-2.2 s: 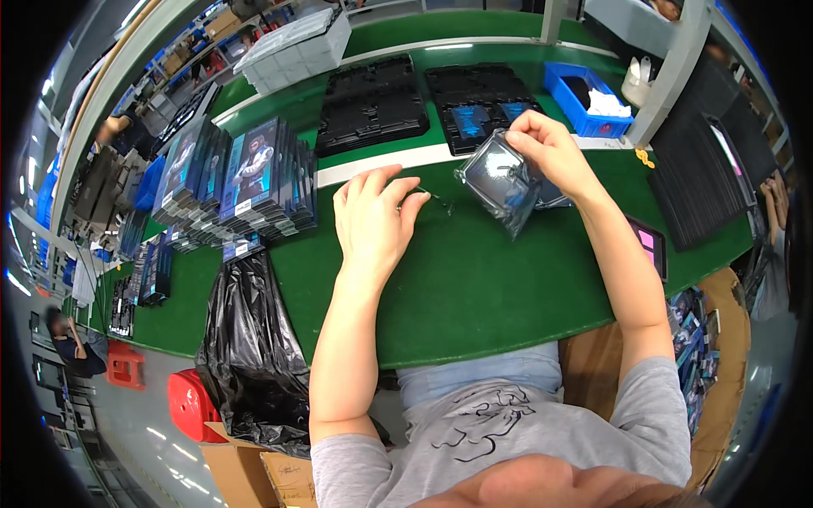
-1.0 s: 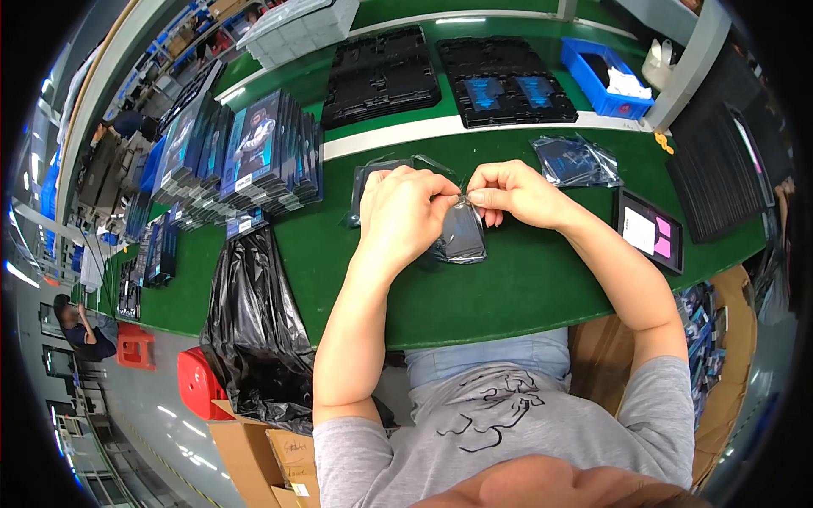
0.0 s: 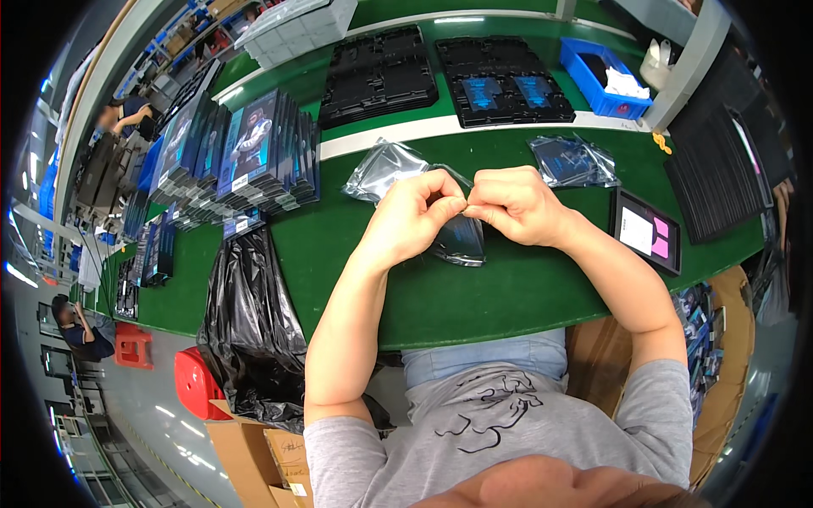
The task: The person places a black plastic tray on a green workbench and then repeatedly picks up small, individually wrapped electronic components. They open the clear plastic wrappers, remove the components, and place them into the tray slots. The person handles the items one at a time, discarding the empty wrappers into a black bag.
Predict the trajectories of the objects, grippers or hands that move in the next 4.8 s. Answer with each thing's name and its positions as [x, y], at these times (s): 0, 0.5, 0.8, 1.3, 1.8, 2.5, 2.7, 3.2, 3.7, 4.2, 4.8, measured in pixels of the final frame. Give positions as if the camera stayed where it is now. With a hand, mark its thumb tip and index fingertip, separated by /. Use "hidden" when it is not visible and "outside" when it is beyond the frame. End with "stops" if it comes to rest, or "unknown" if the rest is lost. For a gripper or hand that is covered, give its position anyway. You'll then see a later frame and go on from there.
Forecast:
clear anti-static wrapper: [460, 237] [459, 238] [456, 240] [453, 243] [455, 234] [365, 148] [391, 155] [429, 162] [419, 168] [429, 174] [427, 171]
black and blue flat drive: [460, 237] [459, 238] [456, 240] [453, 243] [452, 236] [360, 143] [389, 150] [429, 158] [419, 163] [428, 168] [429, 168]
small torn wrapper strip: hidden [511, 278] [511, 278] [511, 278] [511, 278] [490, 260] [449, 172] hidden hidden hidden hidden
left hand: [460, 202]/[455, 208] [458, 197]/[453, 202] [458, 198]/[451, 200] [458, 195]/[455, 203] [451, 181]/[451, 188] [327, 146]/[340, 139] [343, 146]/[353, 139] [387, 152]/[397, 136] [394, 149]/[404, 143] [393, 151]/[396, 151] [401, 152]/[400, 154]
right hand: [469, 213]/[482, 208] [471, 206]/[482, 201] [466, 217]/[481, 204] [464, 209]/[478, 204] [472, 196]/[483, 188] [501, 257]/[507, 247] [464, 188]/[467, 177] [478, 193]/[460, 138] [470, 208]/[447, 173] [457, 187]/[452, 202] [444, 190]/[471, 195]

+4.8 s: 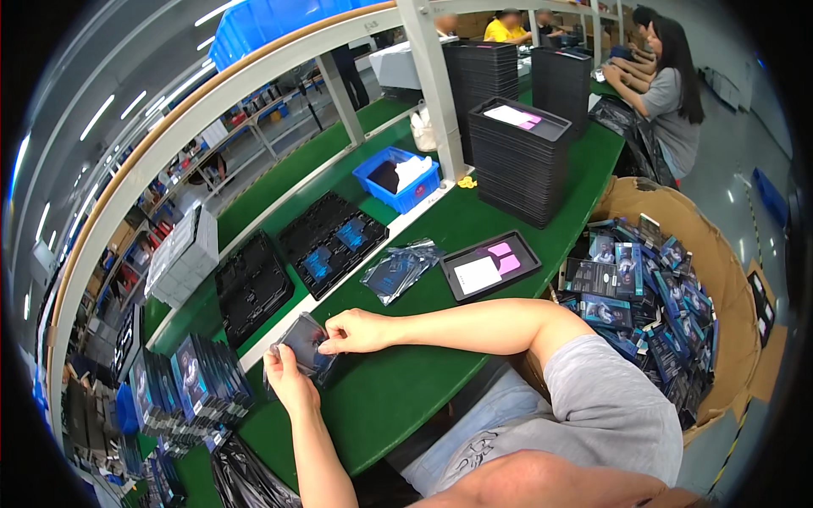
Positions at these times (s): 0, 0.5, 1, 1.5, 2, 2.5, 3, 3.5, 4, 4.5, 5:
clear anti-static wrapper: [306, 347] [319, 367] [336, 363] [338, 366] [343, 359] [339, 359] [329, 344] [307, 351] [324, 348] [337, 345] [344, 345]
black and blue flat drive: [306, 344] [319, 367] hidden hidden hidden hidden hidden [307, 354] [323, 344] [326, 340] [333, 343]
left hand: [283, 344]/[284, 346] [301, 344]/[299, 346] [325, 348]/[317, 347] [331, 354]/[323, 351] [332, 350]/[326, 349] [328, 348]/[325, 355] [310, 344]/[307, 353] [281, 345]/[274, 350] [299, 344]/[285, 330] [298, 341]/[305, 340] [317, 351]/[317, 352]
right hand: [323, 353]/[346, 344] [318, 343]/[319, 329] [326, 342]/[326, 336] [335, 348]/[335, 341] [339, 341]/[341, 338] [336, 341]/[341, 338] [332, 308]/[342, 307] [337, 288]/[346, 287] [331, 354]/[331, 348] [343, 342]/[347, 334] [352, 340]/[352, 331]

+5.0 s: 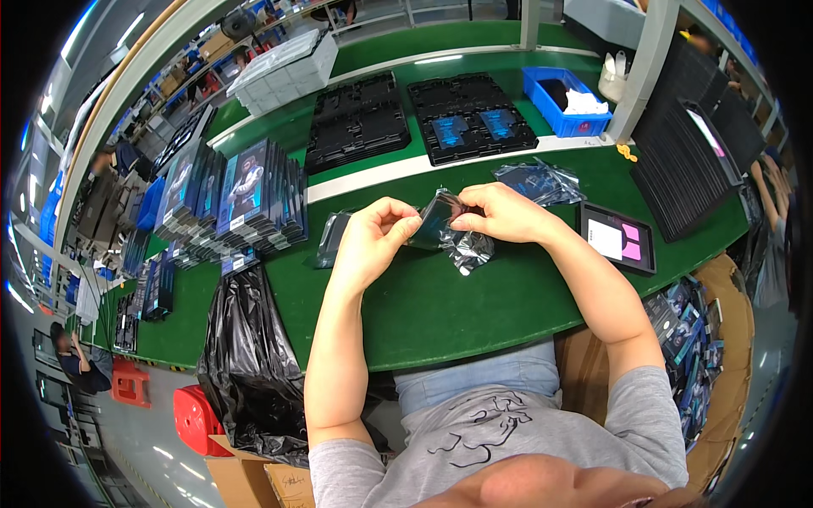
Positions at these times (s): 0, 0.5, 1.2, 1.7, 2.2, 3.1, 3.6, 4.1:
clear anti-static wrapper: [447, 226] [438, 199] [437, 225] [439, 225] [441, 220] [433, 210] [443, 224] [444, 233]
black and blue flat drive: [437, 218] [436, 189] [429, 222] [435, 222] [437, 216] [433, 199] [444, 216] [469, 178]
left hand: [417, 217]/[414, 218] [432, 213]/[431, 195] [433, 231]/[423, 224] [440, 233]/[426, 231] [441, 234]/[433, 224] [432, 208]/[424, 197] [439, 230]/[430, 219] [437, 231]/[427, 221]
right hand: [459, 226]/[460, 217] [449, 200]/[439, 206] [459, 204]/[462, 197] [457, 219]/[465, 209] [457, 206]/[465, 197] [464, 194]/[465, 201] [463, 203]/[463, 200] [494, 154]/[494, 154]

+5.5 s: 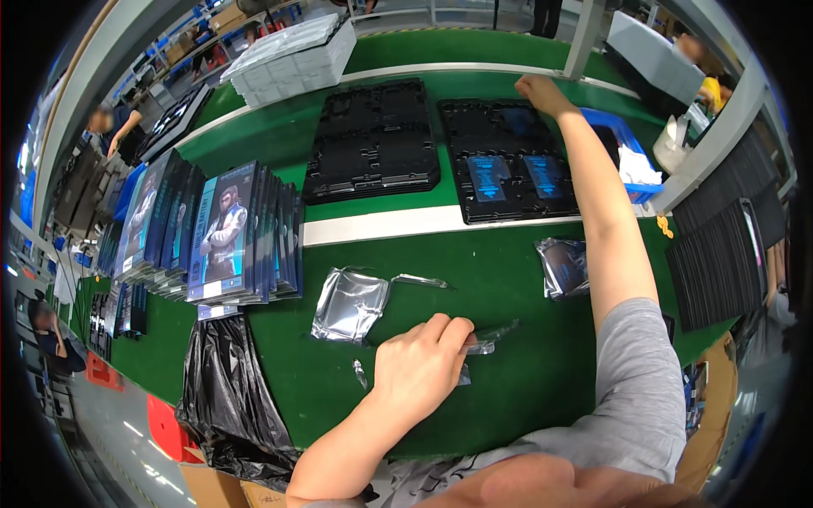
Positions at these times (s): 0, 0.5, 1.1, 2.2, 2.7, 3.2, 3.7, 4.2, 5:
clear anti-static wrapper: [480, 347] [414, 278] [219, 322] [301, 480] [301, 480] hidden hidden hidden hidden
empty silvery anti-static wrapper: [349, 306] [349, 306] [349, 306] [349, 311] [257, 474] hidden hidden hidden hidden
pile of wrapped drives: [563, 267] [563, 267] [563, 267] [563, 267] [563, 267] [563, 267] [575, 260] [471, 332] [494, 414]
clear anti-static wrapper: hidden hidden hidden hidden hidden hidden hidden [441, 301] [394, 270]
left hand: [460, 341]/[464, 334] [384, 284]/[381, 284] [211, 309]/[222, 304] [279, 445]/[260, 446] [350, 451]/[345, 448] [336, 455]/[331, 446] [268, 467]/[263, 460] [442, 321]/[419, 332] [379, 252]/[386, 237]
right hand: [515, 87]/[517, 89] [471, 158]/[465, 145] [356, 371]/[351, 327] [372, 330]/[365, 329] [289, 478]/[274, 475] [290, 473]/[266, 474] [578, 257]/[592, 215] [472, 276]/[471, 253] [456, 325]/[450, 279]

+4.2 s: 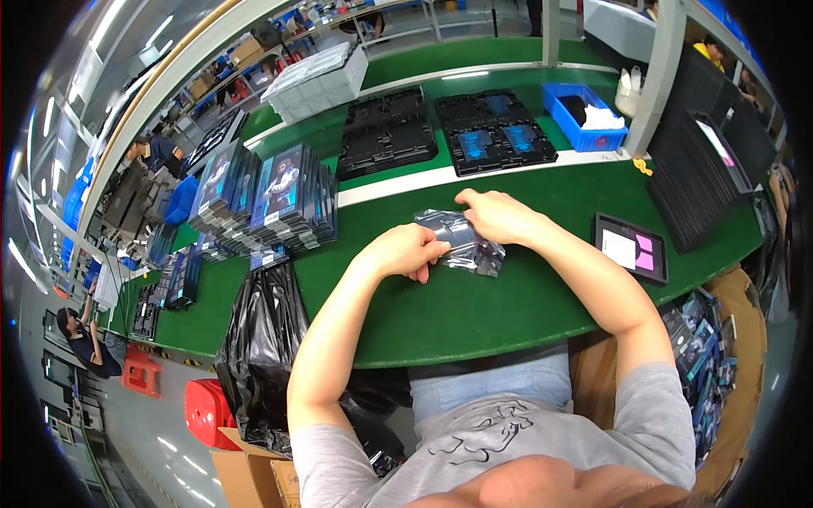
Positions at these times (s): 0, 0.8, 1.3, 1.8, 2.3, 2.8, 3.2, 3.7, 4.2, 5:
clear anti-static wrapper: [445, 236] [404, 207] [433, 256] [441, 252] [443, 248] [444, 239] [448, 235] [435, 231] [444, 231] [456, 250]
black and blue flat drive: hidden [404, 207] [435, 255] [441, 254] [443, 249] [439, 243] [436, 239] [432, 233] [442, 234] [451, 226]
left hand: [445, 248]/[429, 262] [391, 192]/[397, 186] [440, 246]/[431, 231] [441, 238]/[431, 228] [436, 225]/[431, 222] [435, 225]/[430, 225] [434, 223]/[432, 224] [407, 203]/[400, 206] [433, 214]/[421, 208] [463, 236]/[451, 215]
right hand: [467, 215]/[467, 202] [450, 237]/[444, 206] [453, 223]/[445, 217] [449, 222]/[452, 222] [448, 221]/[453, 226] [450, 221]/[458, 222] [450, 207]/[457, 213] [487, 166]/[490, 174] [478, 204]/[454, 180] [477, 243]/[484, 239]

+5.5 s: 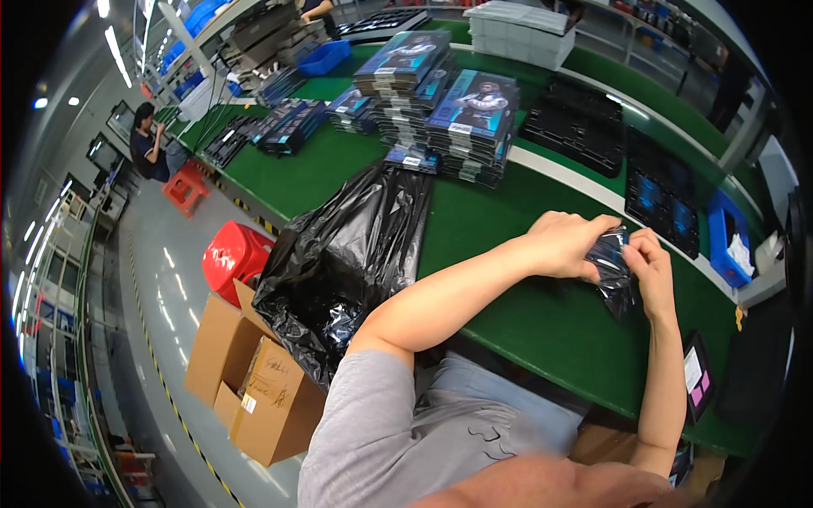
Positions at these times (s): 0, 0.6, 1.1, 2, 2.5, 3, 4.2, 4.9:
clear anti-static wrapper: [608, 255] [599, 252] [590, 230] [575, 250] [574, 258] [584, 268] [580, 261] [581, 257]
black and blue flat drive: [610, 250] [613, 245] [609, 219] [634, 233] [678, 148] [654, 149] [647, 151] hidden
black plastic slotted tray: [575, 124] [575, 124] [575, 124] [575, 124] [575, 124] [575, 124] [575, 118] [663, 182]
left hand: [591, 281]/[608, 223] [601, 276]/[608, 236] [598, 231]/[594, 211] [578, 260]/[581, 230] [585, 270]/[585, 235] [585, 278]/[588, 248] [591, 266]/[592, 237] [590, 262]/[594, 232]
right hand: [623, 251]/[626, 259] [621, 275]/[632, 269] [615, 244]/[626, 250] [644, 230]/[642, 233] [694, 139]/[692, 145] [662, 130]/[665, 131] [589, 164]/[594, 146] [679, 235]/[682, 215]

